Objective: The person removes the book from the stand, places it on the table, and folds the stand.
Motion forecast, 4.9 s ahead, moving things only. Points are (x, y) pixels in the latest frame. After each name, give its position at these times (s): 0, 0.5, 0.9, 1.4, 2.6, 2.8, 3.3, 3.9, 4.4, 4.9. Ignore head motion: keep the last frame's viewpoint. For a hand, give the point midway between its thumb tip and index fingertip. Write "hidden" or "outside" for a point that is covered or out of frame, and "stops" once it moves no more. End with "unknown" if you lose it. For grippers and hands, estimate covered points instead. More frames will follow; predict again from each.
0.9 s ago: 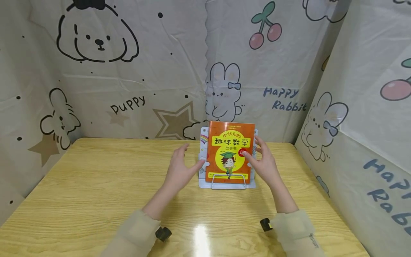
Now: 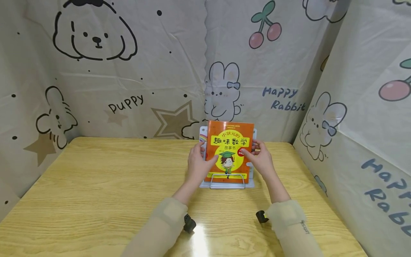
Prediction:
orange children's book: (229, 152) (229, 152) (229, 152) (230, 152) (230, 141) (231, 138) (231, 128) (222, 123) (206, 123) (184, 134)
left hand: (211, 148) (212, 147) (211, 147) (210, 147) (210, 137) (209, 135) (208, 126) (197, 121) (180, 122) (158, 130)
right hand: (246, 143) (245, 144) (246, 145) (247, 147) (248, 137) (248, 134) (250, 127) (242, 121) (231, 121) (211, 129)

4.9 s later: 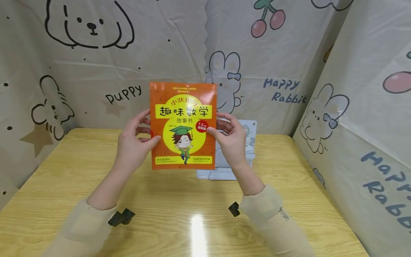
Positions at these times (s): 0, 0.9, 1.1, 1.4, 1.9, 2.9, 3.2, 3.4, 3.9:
orange children's book: (183, 126) (160, 148) (157, 151) (153, 155) (150, 160) (147, 164) stops
left hand: (156, 123) (137, 142) (135, 146) (132, 149) (130, 153) (131, 157) stops
right hand: (211, 122) (186, 139) (184, 144) (180, 149) (174, 153) (171, 157) (170, 157) (170, 157) (168, 160)

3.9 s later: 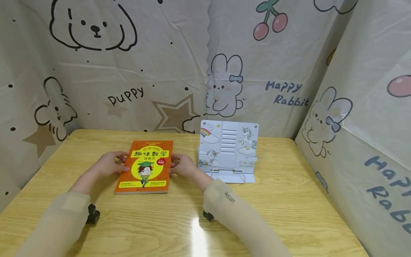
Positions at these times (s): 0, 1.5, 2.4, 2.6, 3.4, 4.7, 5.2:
left hand: (132, 160) (152, 155) (178, 153) (182, 152) (196, 149) (202, 145) (201, 146)
right hand: (170, 162) (201, 148) (244, 143) (250, 144) (253, 146) (251, 143) (249, 141)

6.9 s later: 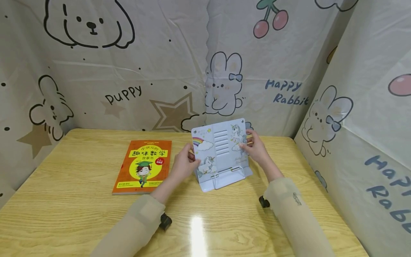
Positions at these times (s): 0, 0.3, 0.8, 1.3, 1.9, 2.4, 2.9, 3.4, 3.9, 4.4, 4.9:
pale blue folding book stand: (222, 153) (221, 153) (220, 154) (219, 155) (218, 155) (217, 155) (217, 155) (217, 154) (217, 154) stops
left hand: (199, 155) (199, 157) (199, 158) (199, 161) (200, 162) (195, 151) (192, 142) (193, 143) (194, 143) (194, 145) (195, 148)
right hand: (242, 137) (240, 136) (238, 135) (236, 135) (234, 134) (232, 136) (229, 144) (222, 147) (220, 147) stops

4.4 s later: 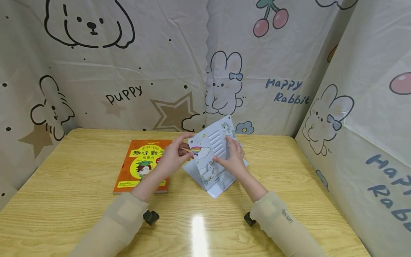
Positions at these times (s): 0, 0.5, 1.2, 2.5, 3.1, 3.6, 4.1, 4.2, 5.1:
pale blue folding book stand: (216, 153) (214, 155) (212, 156) (211, 156) (209, 156) (208, 156) (208, 156) (208, 156) (211, 156)
left hand: (194, 145) (195, 148) (194, 153) (197, 160) (199, 163) (200, 164) (199, 162) (199, 162) (207, 158)
right hand: (219, 146) (218, 146) (215, 148) (212, 149) (211, 149) (209, 150) (213, 150) (214, 150) (216, 165)

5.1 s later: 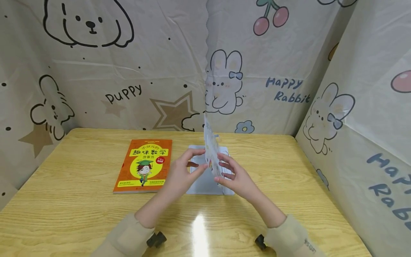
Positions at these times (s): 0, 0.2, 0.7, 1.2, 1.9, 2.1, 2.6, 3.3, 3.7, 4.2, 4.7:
pale blue folding book stand: (211, 156) (214, 156) (217, 157) (220, 158) (223, 159) stops
left hand: (207, 158) (208, 156) (215, 155) (207, 154) (203, 156) (202, 157) (200, 160) (202, 161) (203, 163) (204, 165) unknown
right hand: (216, 164) (216, 164) (218, 163) (221, 162) (229, 162) stops

